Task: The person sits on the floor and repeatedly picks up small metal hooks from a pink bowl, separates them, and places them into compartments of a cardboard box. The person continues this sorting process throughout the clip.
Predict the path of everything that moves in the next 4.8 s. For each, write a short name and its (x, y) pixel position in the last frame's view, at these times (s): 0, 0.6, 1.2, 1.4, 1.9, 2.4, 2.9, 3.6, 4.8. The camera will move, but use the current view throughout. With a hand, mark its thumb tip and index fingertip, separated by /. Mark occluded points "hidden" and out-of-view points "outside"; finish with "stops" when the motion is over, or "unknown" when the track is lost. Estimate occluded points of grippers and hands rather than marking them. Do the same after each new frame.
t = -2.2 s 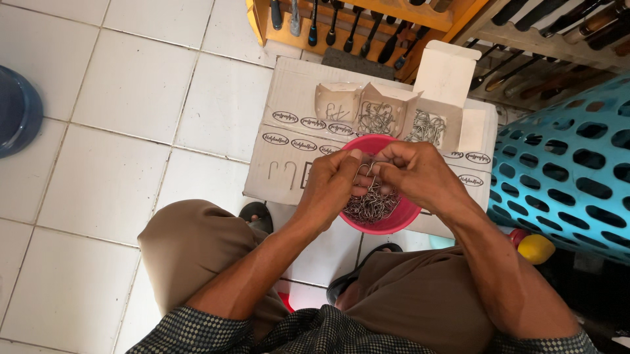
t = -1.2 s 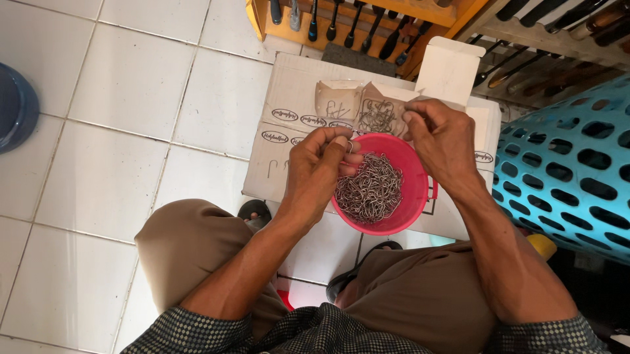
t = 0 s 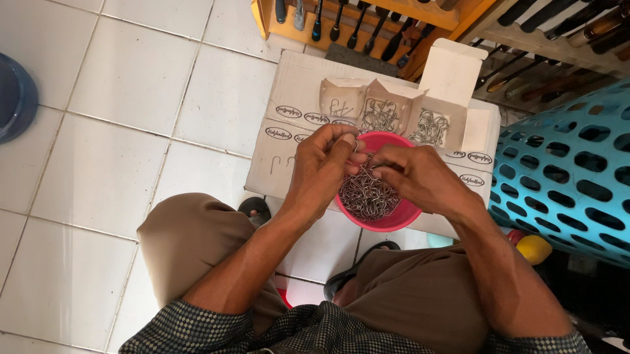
silver metal hook: (354, 146) (364, 162) (359, 159) (361, 159) (333, 151) (328, 139) (323, 132) (308, 126) (374, 166)
silver metal hook: (371, 169) (386, 163) (380, 156) (370, 155) (377, 123) (363, 99) hidden hidden hidden
left hand: (349, 139)/(359, 134) (362, 156)/(370, 145) (352, 134)/(370, 142) (352, 135)/(370, 144) (326, 124)/(344, 123) (315, 118)/(333, 114) (309, 114)/(327, 108) (297, 104)/(319, 99) (379, 169)/(382, 157)
right hand: (380, 171)/(369, 170) (390, 164)/(383, 167) (384, 159)/(383, 154) (371, 158)/(370, 155) (377, 124)/(373, 118) (367, 101)/(357, 96) (352, 175)/(352, 176) (368, 175)/(357, 176) (393, 162)/(387, 146)

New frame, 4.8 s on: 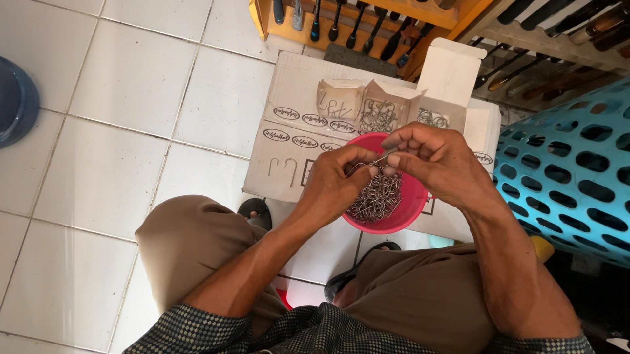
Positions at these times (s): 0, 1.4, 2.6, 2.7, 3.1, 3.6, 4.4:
silver metal hook: (370, 167) (369, 159) (371, 155) (371, 155) (372, 151) (372, 160) (374, 160)
left hand: (375, 171)/(378, 158) (362, 153)/(367, 150) (371, 149)/(371, 141) (371, 149)/(372, 141) (368, 148)/(369, 138) (373, 161)/(374, 151) (378, 161)/(377, 150)
right hand: (389, 163)/(383, 147) (379, 172)/(371, 175) (366, 174)/(367, 169) (365, 173)/(365, 169) (364, 177)/(367, 173) (377, 163)/(379, 158) (384, 164)/(381, 161)

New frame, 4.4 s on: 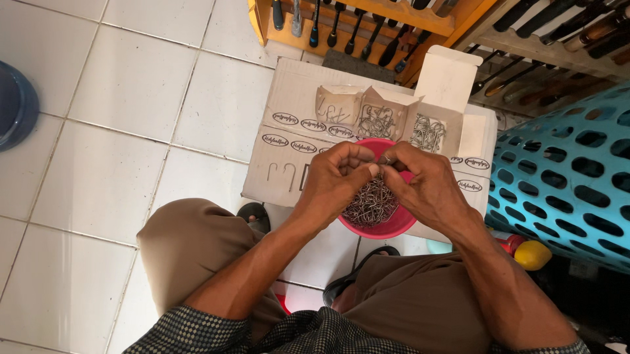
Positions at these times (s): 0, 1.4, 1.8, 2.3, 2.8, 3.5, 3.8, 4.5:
silver metal hook: (372, 165) (368, 158) (358, 175) (354, 174) (375, 196) (351, 162) (336, 149) (338, 144)
silver metal hook: (384, 162) (379, 163) (381, 163) (364, 165) (354, 120) hidden hidden hidden
left hand: (376, 167)/(375, 155) (365, 161)/(365, 165) (357, 141)/(372, 154) (350, 151)/(364, 154) (370, 198)/(381, 194) (342, 162)/(363, 159) (328, 147)/(344, 140) (333, 143)/(347, 137)
right hand: (382, 169)/(379, 166) (384, 167)/(373, 161) (384, 159)/(382, 166) (361, 163)/(357, 163) (356, 117)/(358, 123) (369, 134)/(361, 135) (356, 180)/(355, 179) (358, 182)/(359, 178)

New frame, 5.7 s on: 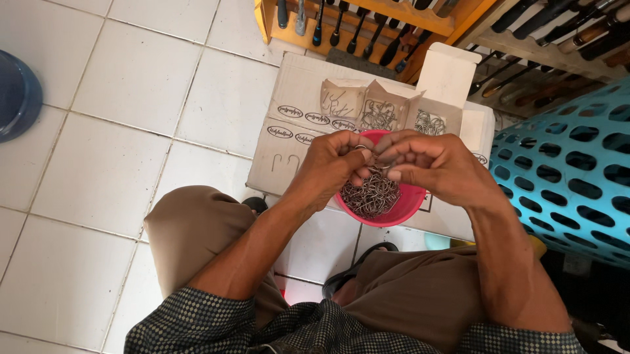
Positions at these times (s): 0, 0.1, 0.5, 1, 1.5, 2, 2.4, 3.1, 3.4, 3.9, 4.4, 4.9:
silver metal hook: (365, 150) (367, 150) (359, 160) (359, 161) (344, 125) (339, 120) (337, 122) (344, 125) (352, 133) (356, 154) (360, 147) (346, 130)
silver metal hook: (384, 171) (380, 160) (371, 157) (368, 157) (408, 121) hidden hidden hidden hidden hidden hidden hidden
silver metal hook: hidden hidden hidden hidden hidden hidden hidden (363, 161) (373, 164) (367, 155) (367, 150) (392, 115)
left hand: (368, 154)/(373, 148) (369, 151)/(375, 149) (359, 132)/(377, 148) (361, 133)/(381, 149) (339, 122)/(351, 120) (334, 118)/(345, 114) (333, 118)/(345, 115) (340, 122)/(350, 120) (347, 129)/(356, 129) (352, 131)/(371, 141) (356, 136)/(373, 138) (343, 127)/(353, 123)
right hand: (386, 177)/(380, 163) (383, 163)/(379, 158) (369, 162)/(367, 150) (372, 157)/(371, 150) (411, 122)/(411, 116) (394, 116)/(388, 115) (359, 169)/(360, 173) (372, 172)/(370, 172) (377, 171)/(370, 168) (367, 155)/(367, 155) (366, 153)/(366, 151) (393, 117)/(391, 112)

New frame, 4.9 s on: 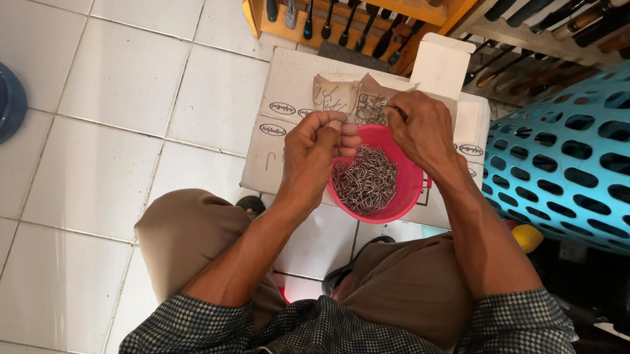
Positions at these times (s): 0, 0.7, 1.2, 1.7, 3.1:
silver metal hook: (340, 126) (334, 124) (335, 126) (338, 125) (351, 134)
left hand: (336, 124)/(347, 119) (330, 121)/(342, 115) (331, 123)/(342, 117) (332, 124)/(344, 118) (346, 132)/(356, 130)
right hand: (387, 111)/(385, 105) (370, 160)/(366, 161) (367, 170)/(360, 169) (351, 183)/(355, 177) (381, 189)/(379, 196)

